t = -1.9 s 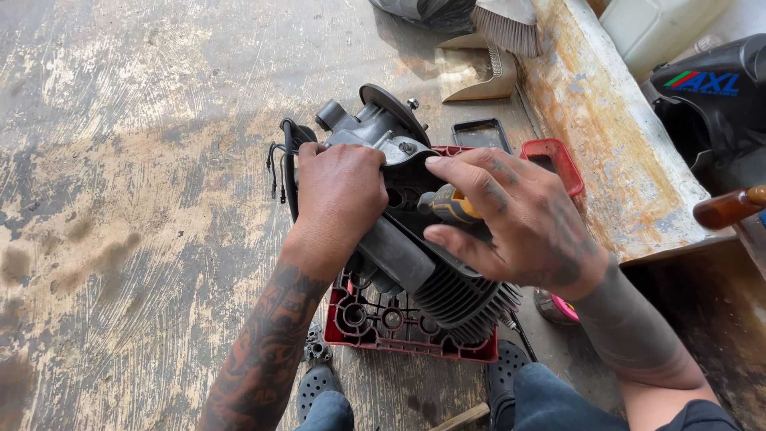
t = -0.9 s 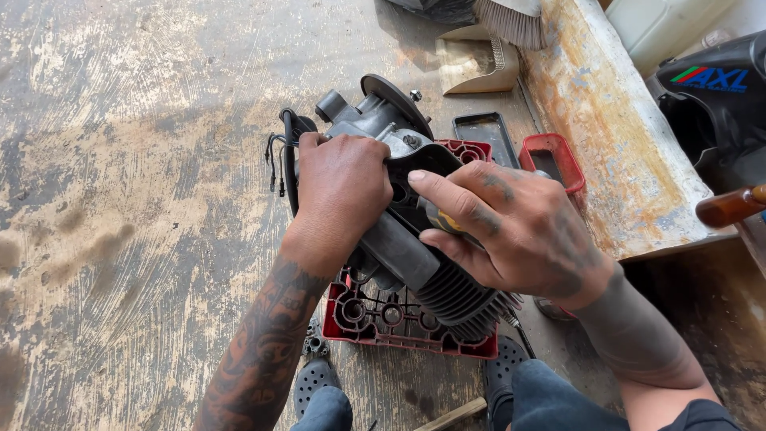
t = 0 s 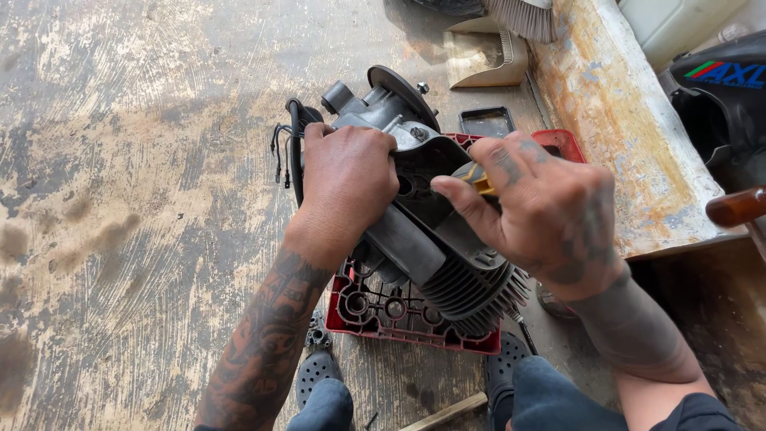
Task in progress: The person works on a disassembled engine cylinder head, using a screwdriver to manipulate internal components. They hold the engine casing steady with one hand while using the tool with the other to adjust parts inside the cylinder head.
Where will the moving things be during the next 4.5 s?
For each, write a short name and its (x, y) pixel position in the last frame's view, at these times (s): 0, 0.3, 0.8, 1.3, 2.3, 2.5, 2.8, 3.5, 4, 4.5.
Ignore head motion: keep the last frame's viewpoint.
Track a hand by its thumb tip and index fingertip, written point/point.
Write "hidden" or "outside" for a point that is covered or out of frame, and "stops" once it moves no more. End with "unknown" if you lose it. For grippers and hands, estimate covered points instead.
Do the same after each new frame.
yellow and grey handled screwdriver: (474, 183) (463, 194) (442, 196) (470, 191) (440, 205) (442, 199) (446, 201) (447, 226) (449, 192) (445, 230)
right hand: (438, 184)/(467, 153) (462, 216)/(445, 167) (463, 217)/(426, 168) (433, 207)/(484, 168) (405, 219)/(436, 183) (427, 230)/(430, 175) (445, 225)/(414, 173) (445, 253)/(407, 206) (432, 219)/(438, 165) (440, 253)/(420, 214)

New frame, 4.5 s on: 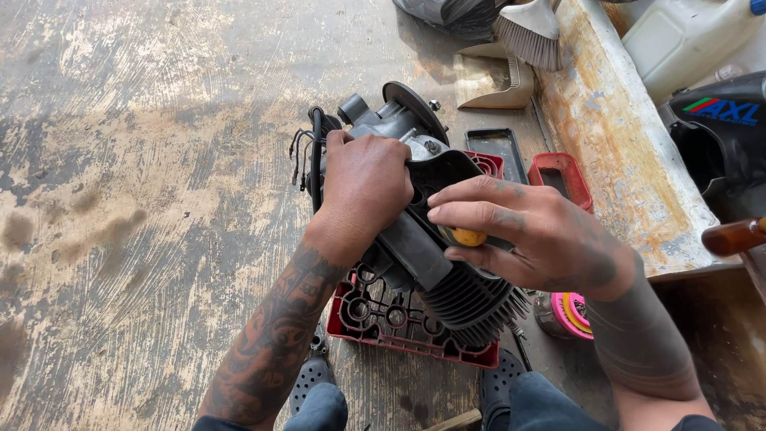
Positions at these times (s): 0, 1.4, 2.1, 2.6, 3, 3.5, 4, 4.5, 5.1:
yellow and grey handled screwdriver: (462, 233) (476, 204) (463, 215) (470, 224) (466, 237) (475, 229) (480, 222) stops
left hand: (396, 170)/(398, 177) (396, 173)/(399, 176) (397, 171)/(401, 175) (397, 172)/(400, 176) (400, 167)/(402, 170) (410, 168)/(405, 170) (436, 182)/(456, 165) (448, 230)/(459, 187) (458, 224)/(466, 199)
right hand: (455, 255)/(439, 218) (454, 230)/(464, 180) (462, 236)/(442, 201) (474, 244)/(444, 206) (465, 255)/(443, 222) (474, 250)/(457, 215) (474, 239)/(465, 203) (473, 242)/(453, 207) (462, 238)/(473, 198)

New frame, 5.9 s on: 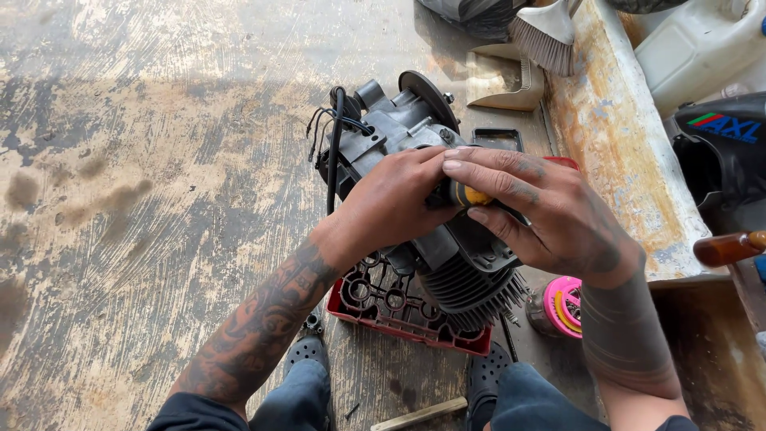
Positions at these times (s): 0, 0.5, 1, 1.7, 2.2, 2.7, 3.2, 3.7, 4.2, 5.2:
left hand: (455, 207)/(471, 163) (439, 211)/(461, 168) (449, 201)/(461, 168) (449, 205)/(465, 162) (442, 209)/(454, 179) (444, 202)/(457, 174) (456, 204)/(453, 173) (448, 207)/(453, 173) (452, 210)/(464, 171) (444, 207)/(456, 169)
right hand: (473, 210)/(454, 164) (441, 204)/(446, 161) (440, 193)/(484, 166) (469, 203)/(452, 175) (435, 207)/(455, 166) (430, 184)/(484, 174) (473, 215)/(448, 157) (460, 205)/(453, 160) (442, 207)/(481, 164) (454, 203)/(450, 160)

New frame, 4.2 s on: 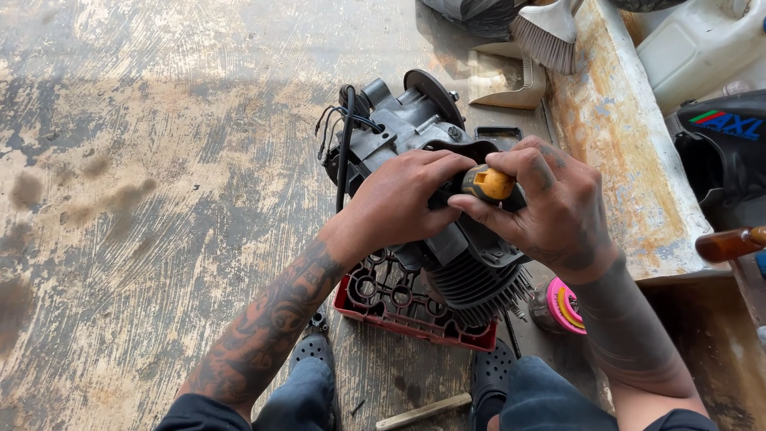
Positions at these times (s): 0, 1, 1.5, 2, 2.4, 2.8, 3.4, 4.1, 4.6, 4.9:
right hand: (455, 204)/(494, 162) (468, 200)/(466, 158) (453, 192)/(477, 149) (480, 206)/(468, 162) (450, 205)/(474, 160) (464, 218)/(499, 168) (495, 210)/(479, 170) (459, 204)/(500, 167) (481, 206)/(479, 168) (464, 202)/(484, 159)

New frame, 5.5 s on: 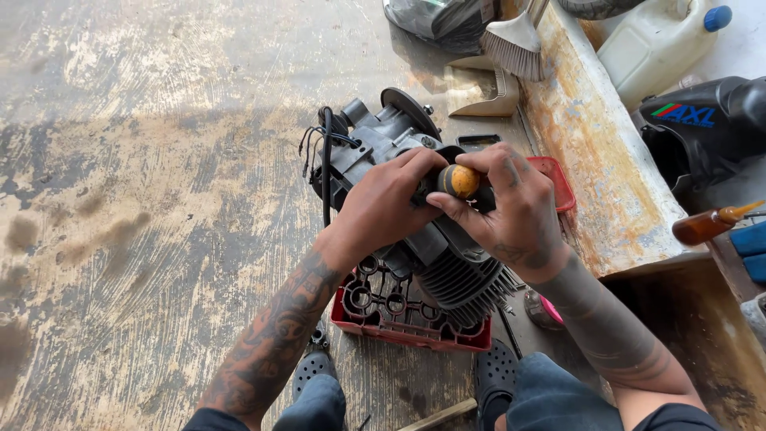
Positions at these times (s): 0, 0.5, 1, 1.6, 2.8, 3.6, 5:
right hand: (435, 200)/(461, 162) (458, 198)/(442, 164) (438, 196)/(448, 158) (458, 202)/(439, 163) (457, 197)/(455, 156) (470, 206)/(452, 171) (467, 208)/(454, 163)

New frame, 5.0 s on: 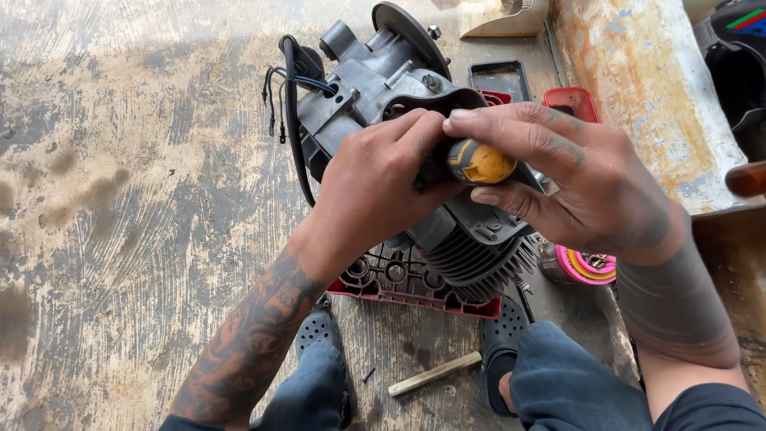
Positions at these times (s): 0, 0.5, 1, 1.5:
left hand: (460, 178)/(442, 145) (442, 181)/(440, 147) (429, 182)/(448, 137) (446, 181)/(453, 140)
right hand: (483, 191)/(464, 124) (472, 191)/(460, 129) (452, 189)/(463, 125) (483, 194)/(472, 130)

